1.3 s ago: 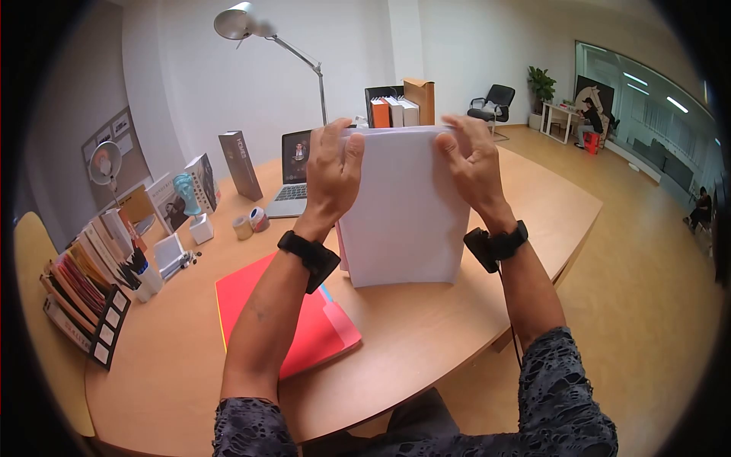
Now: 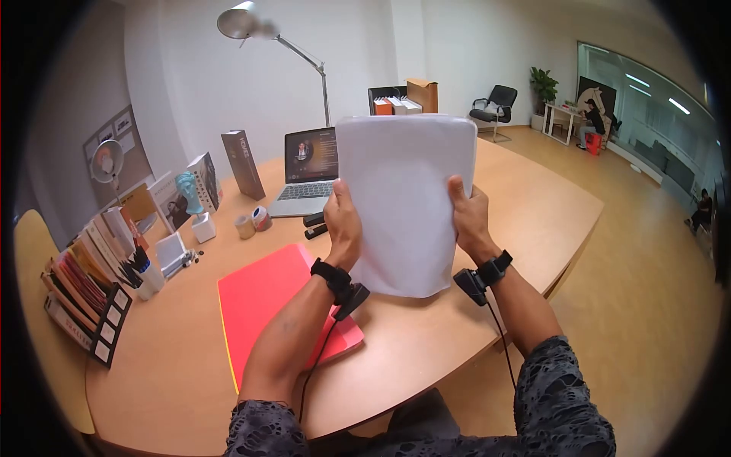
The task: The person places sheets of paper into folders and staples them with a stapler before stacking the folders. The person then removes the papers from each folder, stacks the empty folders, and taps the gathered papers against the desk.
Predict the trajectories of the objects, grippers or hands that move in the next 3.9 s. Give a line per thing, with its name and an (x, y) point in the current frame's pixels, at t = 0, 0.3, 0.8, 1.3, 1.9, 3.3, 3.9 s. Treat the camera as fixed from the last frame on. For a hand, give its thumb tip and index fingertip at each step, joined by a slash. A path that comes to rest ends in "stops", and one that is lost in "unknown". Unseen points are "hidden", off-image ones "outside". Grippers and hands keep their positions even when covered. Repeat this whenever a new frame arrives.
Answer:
left hand: (340, 179)/(356, 189) (358, 168)/(388, 189) (335, 166)/(365, 170) (372, 143)/(411, 157) (364, 122)/(374, 113) (333, 184)/(365, 186) (339, 187)/(360, 190)
right hand: (451, 176)/(438, 184) (436, 175)/(416, 183) (449, 167)/(435, 170) (442, 143)/(413, 167) (436, 122)/(425, 111) (472, 170)/(445, 181) (460, 180)/(448, 193)

